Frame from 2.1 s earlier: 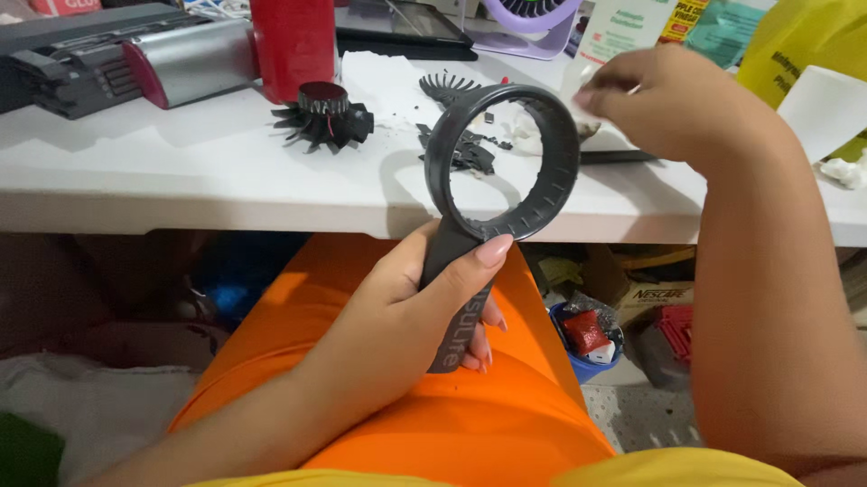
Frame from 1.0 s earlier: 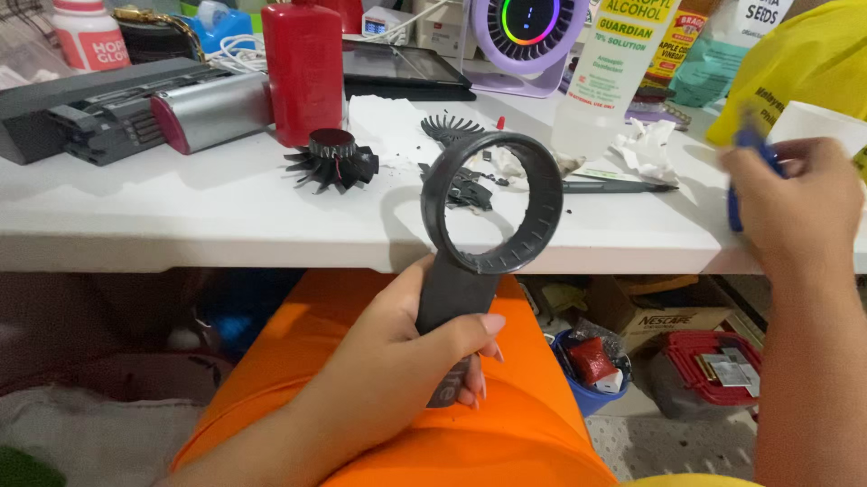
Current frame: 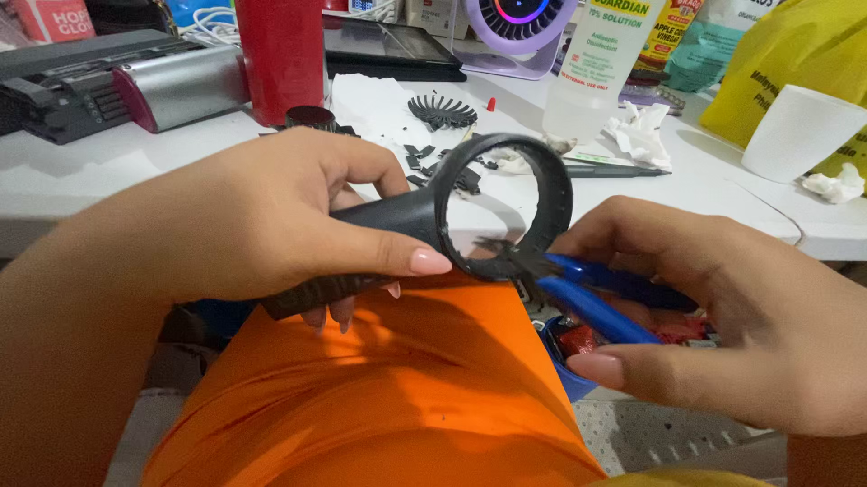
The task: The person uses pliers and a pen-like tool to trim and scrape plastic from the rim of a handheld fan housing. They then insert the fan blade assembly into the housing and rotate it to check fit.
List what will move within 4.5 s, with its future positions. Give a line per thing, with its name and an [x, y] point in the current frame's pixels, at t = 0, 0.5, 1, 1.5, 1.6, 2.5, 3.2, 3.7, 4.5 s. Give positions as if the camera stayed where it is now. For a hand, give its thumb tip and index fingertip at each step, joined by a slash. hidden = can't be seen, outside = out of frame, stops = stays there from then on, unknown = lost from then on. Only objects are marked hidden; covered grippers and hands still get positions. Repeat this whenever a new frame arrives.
black handheld fan housing: [427, 223] [433, 219] [419, 265] [420, 276] [421, 278] [428, 317] [413, 238] [405, 203] [404, 214]
blue-handled cutting pliers: [585, 288] [582, 279] [559, 314] [564, 350] [563, 352] [562, 384] [546, 317] [483, 310] [513, 325]
left hand: [444, 272]/[394, 242] [454, 270]/[415, 237] [439, 314]/[408, 290] [430, 326]/[411, 293] [430, 328]/[413, 296] [430, 388]/[411, 341] [437, 298]/[410, 252] [418, 254]/[427, 207] [436, 266]/[422, 212]
right hand: [588, 365]/[565, 273] [553, 354]/[524, 246] [565, 394]/[553, 293] [547, 329]/[538, 299] [545, 333]/[533, 302] [512, 473]/[538, 375] [561, 299]/[547, 326] [537, 299]/[541, 345] [524, 281]/[528, 335]

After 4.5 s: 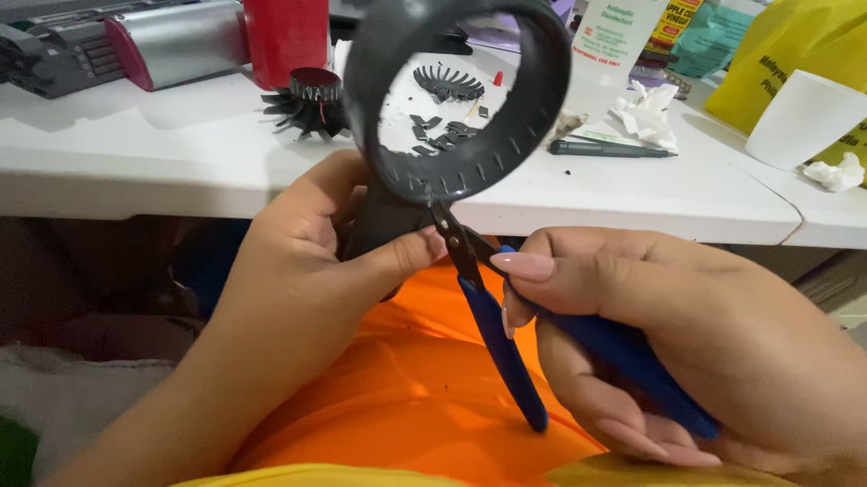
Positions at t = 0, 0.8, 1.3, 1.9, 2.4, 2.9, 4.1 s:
black handheld fan housing: [406, 187] [420, 210] [424, 213] [417, 212] [414, 219] [409, 216] [414, 228]
blue-handled cutting pliers: [515, 304] [543, 319] [530, 333] [545, 294] [545, 299] [546, 292] [549, 292]
left hand: [439, 242]/[426, 186] [433, 279]/[432, 215] [435, 282]/[430, 221] [438, 276]/[423, 217] [433, 278]/[421, 227] [425, 273]/[427, 223] [423, 287]/[430, 240]
right hand: [530, 259]/[530, 314] [575, 282]/[552, 332] [528, 291]/[491, 329] [653, 234]/[507, 291] [675, 182]/[520, 314] [674, 164]/[520, 302] [702, 189]/[525, 315]

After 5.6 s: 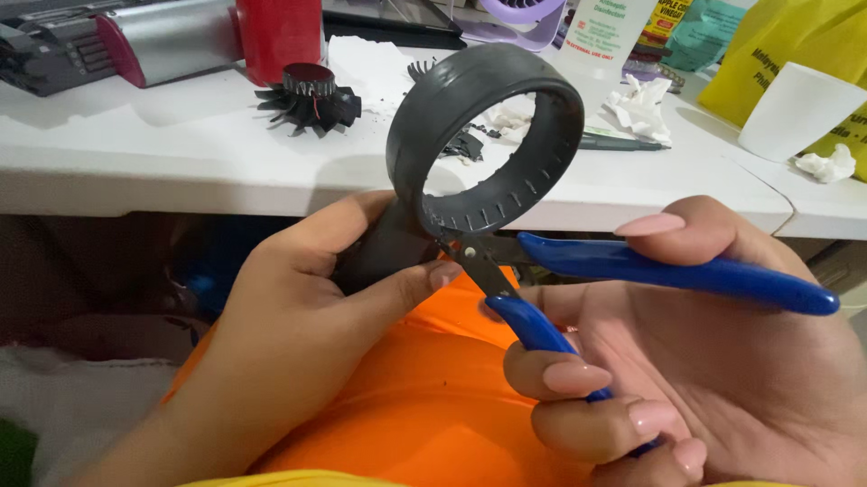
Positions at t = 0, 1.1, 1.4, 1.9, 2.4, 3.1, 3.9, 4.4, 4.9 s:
black handheld fan housing: [413, 210] [416, 212] [417, 215] [429, 224] [429, 212] [451, 223] [444, 200] [441, 204] [456, 222]
blue-handled cutting pliers: [558, 287] [560, 287] [561, 288] [568, 313] [568, 313] [563, 303] [586, 272] [585, 275] [590, 289]
left hand: [441, 278]/[437, 223] [446, 270]/[431, 219] [442, 276]/[429, 219] [444, 276]/[432, 223] [463, 267]/[437, 222] [458, 277]/[477, 257] [466, 264]/[472, 229] [447, 276]/[445, 206] [440, 287]/[451, 211]
right hand: [637, 234]/[524, 312] [666, 200]/[498, 345] [634, 213]/[500, 343] [608, 280]/[514, 362] [619, 314]/[524, 344] [577, 305]/[505, 339] [670, 217]/[537, 319] [660, 191]/[540, 330] [656, 195]/[540, 341]

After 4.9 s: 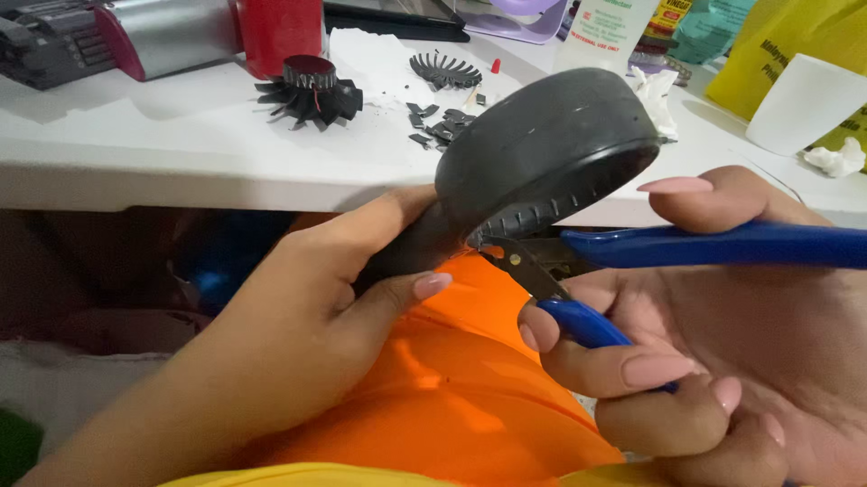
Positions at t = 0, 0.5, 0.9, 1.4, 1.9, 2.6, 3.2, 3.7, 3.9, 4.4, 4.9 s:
black handheld fan housing: [461, 214] [460, 214] [456, 197] [460, 193] [468, 201] [450, 196] [459, 217] [463, 223] [457, 222] [469, 194] [450, 193]
blue-handled cutting pliers: [599, 281] [608, 279] [604, 294] [599, 291] [587, 298] [611, 268] [608, 282] [605, 299] [603, 303] [615, 282] [608, 276]
left hand: [444, 280]/[455, 203] [456, 288]/[462, 203] [451, 274]/[462, 185] [481, 278]/[472, 255] [493, 270]/[514, 268] [459, 265]/[457, 196] [439, 274]/[458, 197] [429, 285]/[460, 208] [439, 280]/[454, 206] [482, 270]/[481, 201] [460, 264]/[459, 190]
right hand: [669, 184]/[547, 335] [671, 190]/[550, 327] [638, 259]/[559, 335] [617, 290]/[535, 323] [597, 300]/[535, 324] [697, 173]/[565, 314] [642, 195]/[582, 336] [625, 243]/[570, 341] [621, 271]/[572, 340] [659, 229]/[564, 315] [761, 177]/[532, 319]

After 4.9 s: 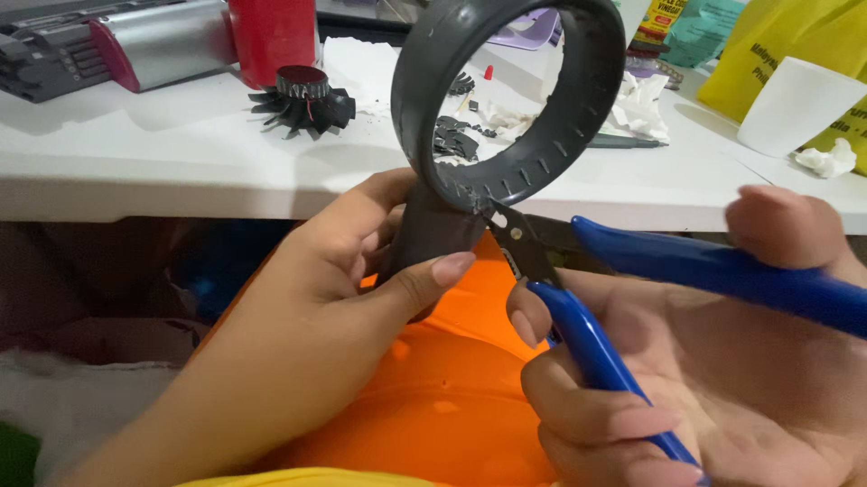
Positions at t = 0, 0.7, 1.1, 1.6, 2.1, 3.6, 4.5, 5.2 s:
black handheld fan housing: [444, 200] [432, 198] [438, 192] [442, 189] [437, 210] [461, 214] [455, 225] [452, 209]
blue-handled cutting pliers: [599, 281] [586, 268] [587, 259] [588, 261] [587, 269] [587, 285] [566, 270] [599, 273]
left hand: [455, 270]/[454, 197] [440, 261]/[449, 181] [449, 262]/[467, 195] [457, 260]/[469, 206] [449, 279]/[445, 198] [480, 260]/[512, 263] [461, 270]/[471, 274] [453, 263]/[465, 274]
right hand: [744, 183]/[525, 324] [779, 134]/[537, 332] [767, 150]/[550, 305] [773, 141]/[541, 314] [755, 148]/[544, 318] [656, 312]/[552, 302] [563, 352]/[553, 238] [582, 314]/[570, 252]

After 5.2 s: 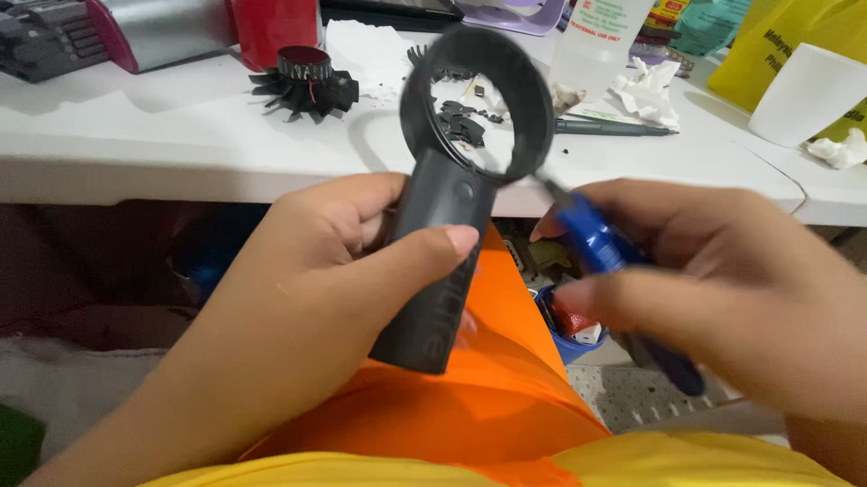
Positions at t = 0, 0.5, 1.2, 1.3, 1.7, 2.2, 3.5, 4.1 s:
black handheld fan housing: [454, 189] [438, 174] [430, 177] [432, 176] [443, 184] [447, 180] [444, 149] [427, 202]
blue-handled cutting pliers: [603, 257] [602, 250] [602, 245] [602, 244] [597, 238] [604, 253] [632, 279] [641, 277]
left hand: [455, 245]/[466, 257] [447, 236]/[452, 154] [442, 238]/[452, 165] [434, 240]/[437, 159] [431, 244]/[428, 171] [445, 242]/[447, 166] [423, 186]/[439, 201] [390, 234]/[356, 187]
right hand: [585, 299]/[573, 237] [728, 137]/[552, 301] [715, 128]/[563, 315] [713, 118]/[570, 316] [680, 113]/[584, 293] [631, 217]/[594, 286] [623, 259]/[517, 310] [623, 355]/[594, 261]

